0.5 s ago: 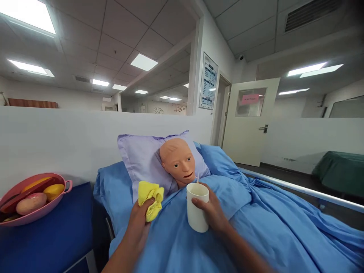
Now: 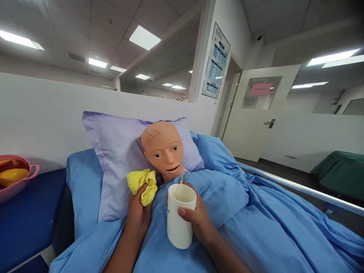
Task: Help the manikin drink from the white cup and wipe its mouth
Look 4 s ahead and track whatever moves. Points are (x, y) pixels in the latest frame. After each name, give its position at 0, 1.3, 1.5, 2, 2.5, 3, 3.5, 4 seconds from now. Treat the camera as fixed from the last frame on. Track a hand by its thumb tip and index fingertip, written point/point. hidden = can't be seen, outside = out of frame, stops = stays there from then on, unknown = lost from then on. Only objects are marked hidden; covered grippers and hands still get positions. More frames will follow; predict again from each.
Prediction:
yellow cloth: (143, 184) (146, 191) (147, 191) (148, 191) (149, 192) (149, 193) (149, 192) (154, 195)
left hand: (148, 182)/(146, 175) (153, 187)/(153, 181) (154, 187)/(154, 181) (154, 188)/(154, 183) (154, 188)/(154, 182) (154, 188)/(154, 182) (155, 188)/(154, 181) (157, 189)/(149, 176)
right hand: (177, 208)/(174, 193) (182, 196)/(172, 190) (182, 195)/(172, 191) (181, 196)/(172, 191) (182, 196)/(174, 191) (178, 202)/(171, 191) (179, 199)/(172, 191) (183, 208)/(187, 189)

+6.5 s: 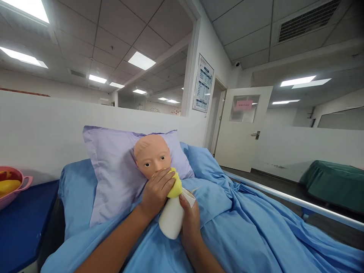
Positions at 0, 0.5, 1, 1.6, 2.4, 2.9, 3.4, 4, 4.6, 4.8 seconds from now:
yellow cloth: (175, 184) (165, 189) (174, 186) (164, 196) (136, 194) stops
white cup with straw: (175, 215) (175, 213) (174, 215) (176, 214) (164, 222) (164, 223) stops
left hand: (171, 184)/(178, 180) (165, 194)/(172, 186) (172, 185)/(179, 179) (164, 198)/(168, 191) (136, 192)/(133, 188) (137, 190)/(140, 190) (140, 189)/(138, 185) stops
right hand: (180, 194)/(179, 187) (180, 194)/(179, 188) (178, 195)/(179, 188) (179, 194)/(179, 190) (163, 212)/(164, 197) (164, 202)/(160, 199) (163, 208)/(158, 202) stops

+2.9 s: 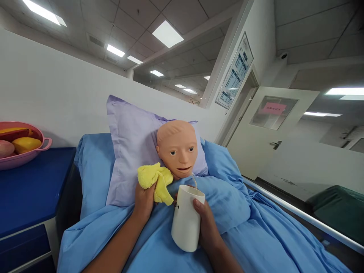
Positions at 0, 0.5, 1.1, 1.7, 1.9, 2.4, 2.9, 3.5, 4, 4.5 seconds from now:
yellow cloth: (155, 180) (157, 181) (157, 181) (157, 181) (157, 181) (157, 181) (157, 181) (164, 186) (193, 172) (181, 180)
white cup with straw: (188, 218) (190, 222) (190, 223) (190, 223) (190, 222) (190, 221) (190, 220) (194, 226) (204, 216) (203, 223)
left hand: (158, 176)/(157, 176) (161, 176)/(156, 171) (161, 176)/(158, 172) (161, 176)/(158, 172) (161, 176)/(158, 171) (161, 176)/(157, 171) (162, 177)/(157, 171) (168, 182)/(164, 171) (201, 179)/(209, 172) (188, 191)/(193, 183)
right hand: (193, 198)/(181, 191) (196, 206)/(182, 195) (195, 208)/(181, 194) (195, 207)/(182, 193) (194, 207)/(181, 193) (196, 204)/(184, 194) (194, 202)/(182, 193) (196, 213)/(187, 193) (216, 201)/(209, 190) (205, 212)/(203, 193)

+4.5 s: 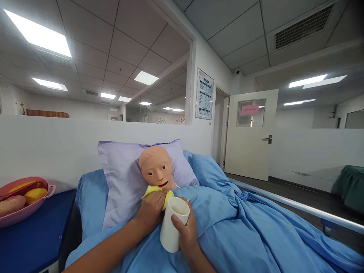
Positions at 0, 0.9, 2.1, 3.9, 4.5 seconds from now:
yellow cloth: (159, 195) (157, 187) (159, 188) outside (2, 250)
white cup with straw: (173, 224) (175, 223) (176, 222) (91, 229) (39, 221)
left hand: (166, 202)/(169, 195) (170, 202)/(176, 196) (171, 202)/(176, 196) outside outside/(9, 238)
right hand: (172, 214)/(175, 201) (175, 213)/(179, 200) (177, 211)/(179, 201) (90, 217)/(107, 206) (32, 214)/(55, 202)

